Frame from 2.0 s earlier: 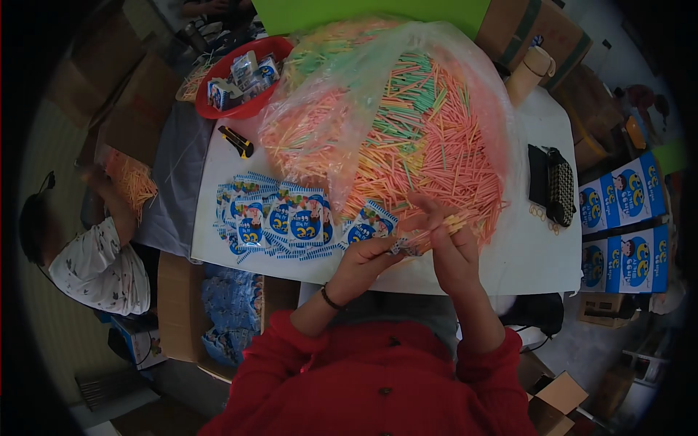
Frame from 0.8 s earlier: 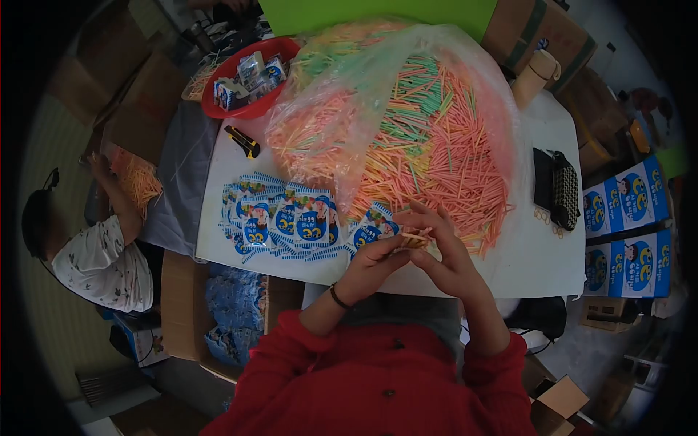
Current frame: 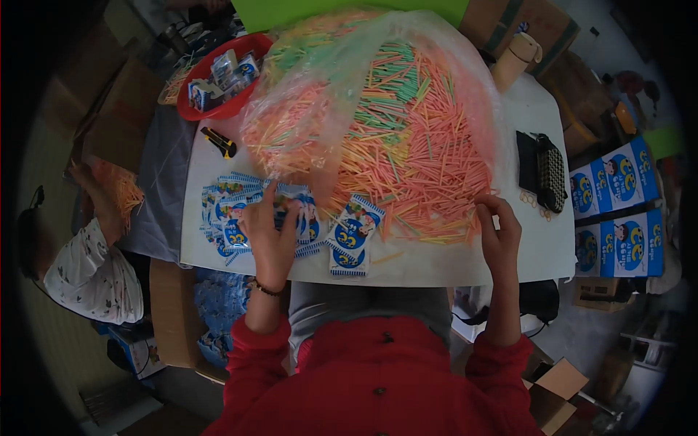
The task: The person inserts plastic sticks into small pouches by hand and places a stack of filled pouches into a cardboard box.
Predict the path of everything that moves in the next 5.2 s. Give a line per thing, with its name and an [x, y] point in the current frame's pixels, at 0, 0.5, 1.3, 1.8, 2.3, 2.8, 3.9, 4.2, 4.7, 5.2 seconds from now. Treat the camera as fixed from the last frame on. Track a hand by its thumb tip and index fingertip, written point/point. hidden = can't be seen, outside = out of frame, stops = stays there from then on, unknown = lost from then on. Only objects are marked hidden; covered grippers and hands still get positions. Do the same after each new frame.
blue and white pouch: [356, 223] [357, 221] [340, 210] [353, 218] [360, 219] [374, 230] [381, 242] [388, 233] [361, 221] [385, 240]
bunch of yellow and pink sticks: hidden hidden [409, 209] [451, 206] [439, 216] [443, 217] [411, 228] [397, 228] hidden hidden
few pink sticks: hidden hidden hidden hidden hidden hidden hidden hidden [422, 221] [416, 234]
left hand: [302, 214]/[272, 181] [356, 232]/[338, 217] [338, 214]/[342, 202] [350, 221]/[356, 209] [356, 217]/[367, 213] [369, 231]/[381, 231] [379, 253]/[388, 240] [388, 242]/[399, 219] [373, 233]/[369, 208] [390, 253]/[389, 227]
right hand: [481, 208]/[480, 200] [447, 236]/[441, 221] [417, 223]/[410, 210] [440, 212]/[442, 197] [442, 210]/[438, 201] [451, 205]/[441, 202] [395, 233]/[387, 233] [394, 242]/[386, 210] [423, 240]/[423, 232] [432, 239]/[443, 230]

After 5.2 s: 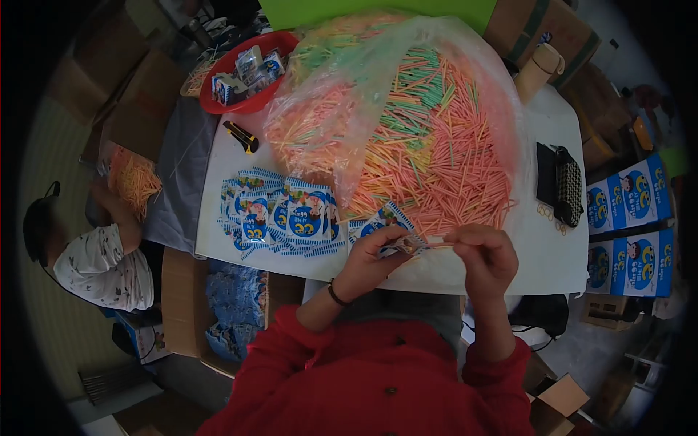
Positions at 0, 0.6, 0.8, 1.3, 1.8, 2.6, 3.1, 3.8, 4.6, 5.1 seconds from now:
blue and white pouch: [404, 245] [384, 250] [314, 209] [300, 212] [300, 212] [300, 212] [300, 212] [300, 212] hidden hidden
blue and white pouch: [383, 223] [383, 223] [383, 223] [397, 227] [387, 220] [362, 215] [389, 228] [400, 232] [317, 211] [314, 220]
bunch of pink sticks: hidden hidden hidden hidden [439, 209] [443, 213] [462, 215] [420, 230] hidden hidden
left hand: [408, 258]/[409, 232] [391, 263]/[387, 236] [325, 222]/[309, 192] [383, 231]/[372, 214] [376, 222]/[372, 215] [359, 211]/[366, 206] [383, 229]/[393, 228] [400, 240]/[412, 225] [316, 211]/[299, 184] [381, 228]/[370, 216]
right hand: [452, 248]/[463, 240] [444, 245]/[441, 241] [535, 223]/[532, 219] [451, 233]/[445, 217] [441, 224]/[438, 214] [436, 220]/[434, 208] [470, 203]/[458, 199] [412, 236]/[402, 220] [515, 216]/[515, 205] [503, 195]/[497, 179]

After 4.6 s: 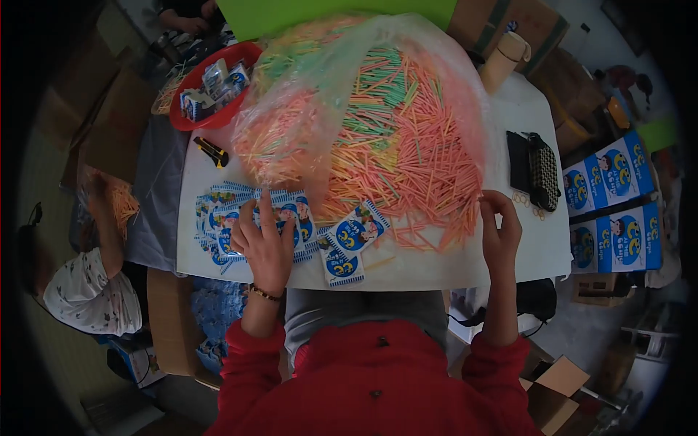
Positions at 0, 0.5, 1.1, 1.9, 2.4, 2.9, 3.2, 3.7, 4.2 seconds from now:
blue and white pouch: [358, 229] [362, 227] [348, 220] [377, 230] [357, 238] [373, 242] [372, 245] [371, 246] [379, 232]
bunch of pink sticks: hidden [471, 173] [437, 208] [427, 216] [407, 214] [412, 229] [402, 225] [401, 226] [392, 228]
left hand: [286, 220]/[267, 195] [353, 231]/[341, 219] [347, 222]/[351, 205] [364, 244]/[373, 239] [348, 231]/[360, 228] [373, 252]/[384, 241] [372, 253]/[380, 246] [373, 251]/[381, 243] [378, 245]/[388, 232]
right hand: [488, 206]/[486, 195] [474, 186]/[467, 171] [428, 217]/[423, 211] [439, 203]/[426, 201] [410, 223]/[406, 217] [432, 211]/[418, 217] [410, 215]/[397, 223] [408, 218]/[396, 232] [397, 221]/[384, 218]

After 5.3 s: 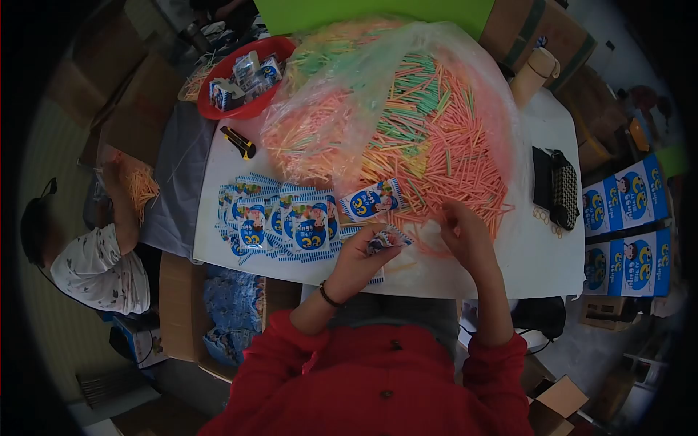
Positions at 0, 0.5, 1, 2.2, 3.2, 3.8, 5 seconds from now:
blue and white pouch: [386, 240] [390, 249] [389, 248] [307, 224] stops
blue and white pouch: [371, 202] [371, 202] [371, 202] [371, 202] [380, 206] [381, 207] [402, 239]
bunch of pink sticks: hidden hidden hidden hidden [485, 210] [474, 211] [436, 227]
left hand: [397, 252]/[395, 229] [404, 257]/[404, 235] [398, 253]/[400, 233] [350, 221]/[340, 186] [382, 210]/[384, 196] [383, 208]/[388, 196] [403, 247]/[413, 235]
right hand: [448, 227]/[447, 215] [411, 247]/[407, 236] [417, 246]/[409, 244] [479, 239]/[468, 220] [476, 216]/[473, 205] [473, 203]/[468, 197] [428, 227]/[418, 235]

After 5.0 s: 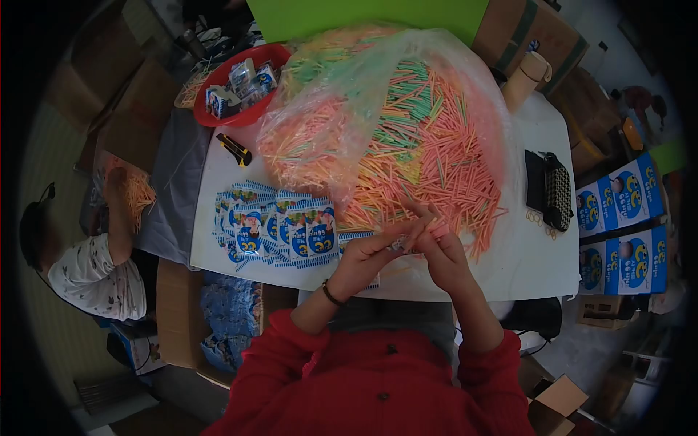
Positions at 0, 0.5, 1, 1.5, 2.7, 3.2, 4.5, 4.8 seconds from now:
blue and white pouch: [397, 244] [412, 237] [407, 240] [301, 220] [305, 228] [305, 228] hidden hidden
blue and white pouch: [358, 253] [358, 253] [358, 253] [358, 253] [362, 252] [364, 227] [407, 250] [405, 253]
blue and white pouch: hidden hidden hidden hidden [381, 247] hidden [391, 223] [391, 223]
bunch of pink sticks: hidden hidden hidden hidden [457, 230] [478, 215] [454, 232] [432, 238]
left hand: [398, 252]/[408, 240] [403, 249]/[416, 240] [398, 245]/[410, 222] [306, 217]/[286, 194] [355, 250]/[351, 230] [356, 222]/[365, 214] [401, 262]/[408, 256] [399, 262]/[407, 254]
right hand: [422, 232]/[412, 240] [442, 209]/[423, 212] [408, 244]/[405, 208] [512, 223]/[507, 212] [448, 222]/[445, 216] [485, 200]/[480, 195] [473, 214]/[456, 215] [434, 227]/[419, 238]

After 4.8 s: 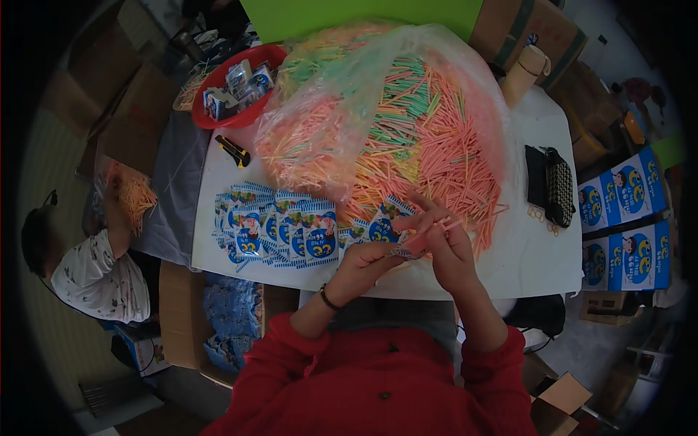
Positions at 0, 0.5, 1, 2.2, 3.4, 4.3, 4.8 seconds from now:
blue and white pouch: [404, 252] [403, 255] [404, 248] [406, 244] [299, 224] stops
blue and white pouch: [389, 222] [389, 222] [389, 222] [389, 222] [388, 220] [370, 200] [389, 225]
bunch of pink sticks: hidden hidden hidden hidden hidden [476, 206] [446, 217]
left hand: [397, 261]/[406, 252] [400, 263]/[410, 255] [402, 255]/[410, 243] [407, 255]/[420, 233] [385, 230]/[379, 217] [372, 204]/[379, 196] [383, 219]/[397, 221]
right hand: [431, 225]/[416, 237] [461, 216]/[442, 225] [419, 240]/[412, 254] [420, 235]/[404, 236] [447, 235]/[444, 218] [480, 193]/[471, 186] [446, 222]/[442, 215]

